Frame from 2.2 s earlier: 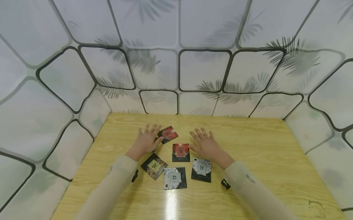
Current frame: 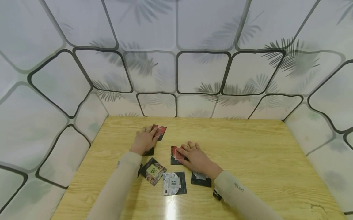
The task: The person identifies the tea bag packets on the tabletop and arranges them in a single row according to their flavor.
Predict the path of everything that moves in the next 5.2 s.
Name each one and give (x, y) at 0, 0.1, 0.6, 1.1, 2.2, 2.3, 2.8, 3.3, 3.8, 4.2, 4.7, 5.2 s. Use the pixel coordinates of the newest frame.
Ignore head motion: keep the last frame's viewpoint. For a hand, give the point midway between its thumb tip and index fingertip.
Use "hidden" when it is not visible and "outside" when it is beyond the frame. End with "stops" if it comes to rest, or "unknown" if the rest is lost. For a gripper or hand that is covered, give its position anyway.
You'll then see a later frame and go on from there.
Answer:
red and black tea packet: (158, 133) (158, 133) (156, 131) (153, 129) (150, 129) stops
red and black tea packet: (179, 155) (179, 155) (179, 155) (178, 154) (176, 151) (176, 151) (174, 147) (172, 144) (171, 141) (170, 139) (168, 136) (167, 133)
left hand: (158, 131) (157, 131) (156, 129) (153, 127) (150, 127) unknown

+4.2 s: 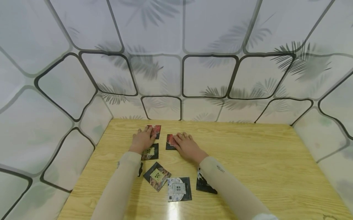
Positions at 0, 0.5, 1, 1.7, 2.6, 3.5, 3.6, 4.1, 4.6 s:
red and black tea packet: (174, 142) (172, 139) (171, 136) (171, 135) stops
right hand: (173, 141) (171, 137) (170, 134) (170, 133) (168, 133) (162, 135) (161, 138) (158, 147) (153, 157)

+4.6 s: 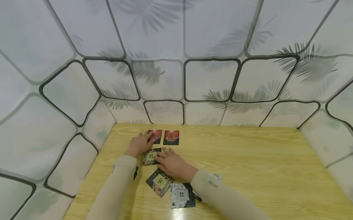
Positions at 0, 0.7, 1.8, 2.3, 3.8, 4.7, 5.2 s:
yellow and black tea packet: (152, 157) (152, 157) (159, 155) (164, 156) (176, 156) (186, 156) (190, 152)
right hand: (156, 161) (154, 165) (161, 164) (165, 164) (174, 156) (185, 154) (188, 150)

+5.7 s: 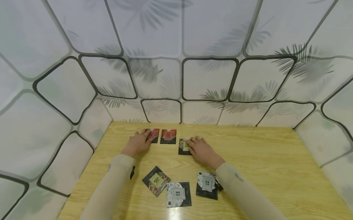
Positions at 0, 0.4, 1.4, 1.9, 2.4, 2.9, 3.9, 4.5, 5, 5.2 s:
yellow and black tea packet: (187, 147) (187, 143) (186, 139) stops
yellow and black tea packet: (157, 181) (157, 181) (157, 181) (157, 181) (157, 181) (157, 181) (157, 181) (163, 171) (173, 167) (175, 166)
right hand: (186, 145) (187, 141) (187, 137) (187, 137) (186, 137) (167, 153) (154, 178) (165, 168) (176, 165) (175, 163)

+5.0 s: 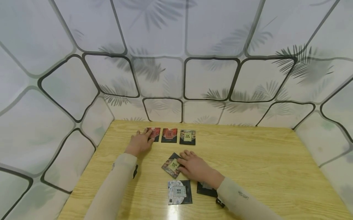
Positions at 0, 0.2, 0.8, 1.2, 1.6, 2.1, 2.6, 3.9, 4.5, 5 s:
yellow and black tea packet: (174, 166) (176, 164) (179, 164) (179, 163) (178, 163) (184, 161) (195, 159) (207, 152) (208, 149) (208, 148)
right hand: (178, 164) (177, 161) (176, 163) (181, 161) (175, 164) (180, 163) (191, 160) (204, 152) (205, 148) (204, 145)

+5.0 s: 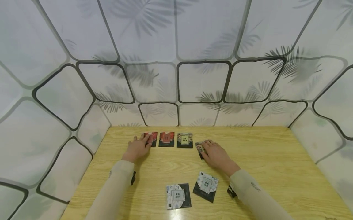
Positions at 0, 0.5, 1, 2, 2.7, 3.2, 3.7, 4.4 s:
yellow and black tea packet: (205, 150) (205, 147) (204, 144) (203, 141) stops
right hand: (201, 147) (200, 145) (199, 141) (198, 139) (200, 145) (200, 163) (206, 177) (201, 186)

